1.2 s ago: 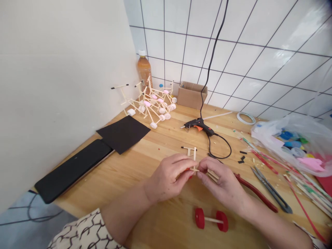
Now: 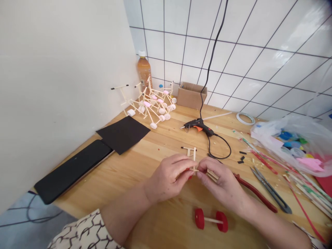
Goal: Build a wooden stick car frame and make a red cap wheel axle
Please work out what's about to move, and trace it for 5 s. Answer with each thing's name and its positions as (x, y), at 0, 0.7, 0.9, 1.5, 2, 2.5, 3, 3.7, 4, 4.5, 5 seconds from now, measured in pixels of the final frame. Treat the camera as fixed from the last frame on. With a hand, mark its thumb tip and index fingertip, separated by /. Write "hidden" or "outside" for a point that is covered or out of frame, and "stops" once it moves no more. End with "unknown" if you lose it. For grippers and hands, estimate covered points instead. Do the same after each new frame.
wooden stick frame with orange and red cap wheel: (192, 160) (192, 160) (192, 160) (192, 160) (192, 160) (192, 160) (192, 160) (192, 160) (192, 160) (191, 163) (187, 165)
left hand: (192, 171)/(200, 166) (192, 171)/(200, 166) (192, 171)/(200, 166) (192, 171)/(199, 167) (192, 171)/(199, 167) (191, 171)/(199, 166) (192, 171)/(199, 167) (192, 170)/(199, 167) (193, 171)/(200, 166) (187, 161)/(192, 158) (181, 152)/(185, 152)
right hand: (198, 171)/(202, 179) (198, 172)/(201, 180) (198, 171)/(201, 179) (198, 171)/(202, 179) (198, 171)/(202, 179) (198, 171)/(202, 179) (198, 171)/(202, 180) (198, 171)/(202, 179) (199, 171)/(202, 179) (202, 172)/(202, 175) (207, 170)/(207, 172)

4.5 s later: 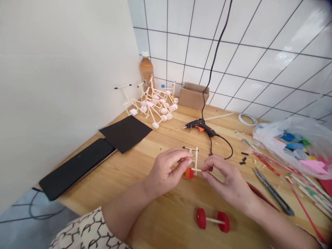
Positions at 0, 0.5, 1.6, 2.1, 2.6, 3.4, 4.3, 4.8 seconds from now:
left hand: (190, 161)/(195, 158) (184, 151)/(188, 152) (185, 153)/(189, 151) (188, 157)/(194, 152) (191, 158)/(197, 157) (190, 159)/(193, 155) (197, 173)/(203, 171) (197, 172)/(203, 171)
right hand: (204, 172)/(205, 175) (210, 170)/(209, 172) (211, 170)/(212, 172) (212, 165)/(212, 167) (211, 168)/(210, 170) (206, 174)/(206, 174) (202, 172)/(201, 174) (202, 172)/(200, 174)

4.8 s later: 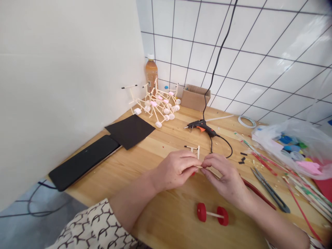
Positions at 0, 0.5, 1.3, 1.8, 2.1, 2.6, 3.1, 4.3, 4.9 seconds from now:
left hand: (199, 167)/(205, 167) (198, 166)/(205, 167) (198, 166)/(204, 167) (198, 166)/(204, 168) (199, 166)/(204, 167) (198, 166)/(204, 168) (198, 166)/(205, 167) (211, 207)/(191, 206) (208, 206)/(203, 209)
right hand: (203, 168)/(201, 170) (203, 168)/(201, 170) (203, 167)/(201, 169) (203, 167)/(201, 169) (203, 167)/(201, 169) (204, 167)/(201, 169) (204, 167)/(202, 170) (208, 209)/(215, 225) (217, 199)/(215, 208)

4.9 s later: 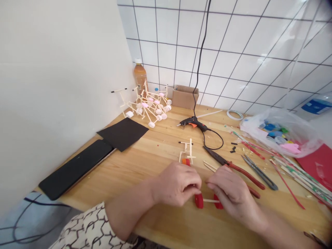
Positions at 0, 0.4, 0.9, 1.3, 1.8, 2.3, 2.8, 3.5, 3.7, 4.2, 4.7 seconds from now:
left hand: (202, 190)/(198, 194) (178, 153)/(171, 161) (182, 149)/(180, 149) (184, 149)/(184, 150) (181, 148)/(182, 150) (183, 147)/(182, 152) (183, 149)/(182, 152) (181, 150)/(181, 153) (182, 150)/(181, 153) (182, 151)/(182, 155) (182, 154)/(182, 156)
right hand: (211, 183)/(210, 191) (213, 178)/(223, 191) (217, 171)/(224, 184) (221, 167)/(219, 170) (217, 169)/(215, 169) (215, 170)/(215, 172) stops

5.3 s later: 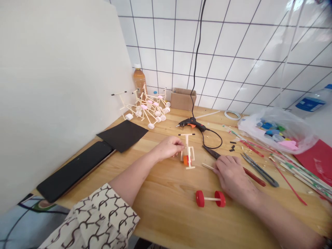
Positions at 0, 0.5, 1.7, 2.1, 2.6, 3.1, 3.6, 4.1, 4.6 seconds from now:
left hand: (184, 148)/(183, 151) (183, 141)/(182, 144) (184, 142)/(183, 144) (184, 142)/(183, 144) (185, 148)/(184, 151) (183, 152)/(184, 155) (181, 151)/(182, 155) (194, 149)/(188, 155) (193, 152)/(188, 158)
right hand: (216, 166)/(216, 171) (215, 166)/(216, 171) (205, 169)/(203, 164) (193, 166)/(191, 167) (198, 166)/(199, 164) (197, 162)/(198, 163) (194, 159)/(195, 164) stops

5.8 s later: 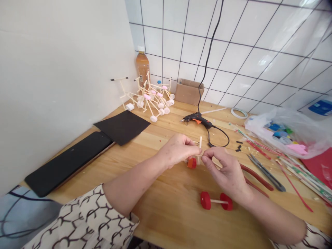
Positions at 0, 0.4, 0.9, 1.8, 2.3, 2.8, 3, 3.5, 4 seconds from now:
left hand: (199, 152)/(198, 156) (201, 146)/(197, 149) (199, 156)/(207, 150) (198, 155)/(207, 157) (197, 155)/(205, 157) (197, 154)/(205, 160) (197, 154)/(204, 160) (198, 156)/(207, 156) (194, 154)/(195, 156)
right hand: (205, 157)/(204, 163) (204, 157)/(204, 163) (205, 157)/(204, 163) (205, 157)/(203, 163) (204, 156)/(203, 162) (205, 156)/(203, 163) (204, 156)/(204, 163) (206, 155)/(205, 162) (209, 152)/(207, 158)

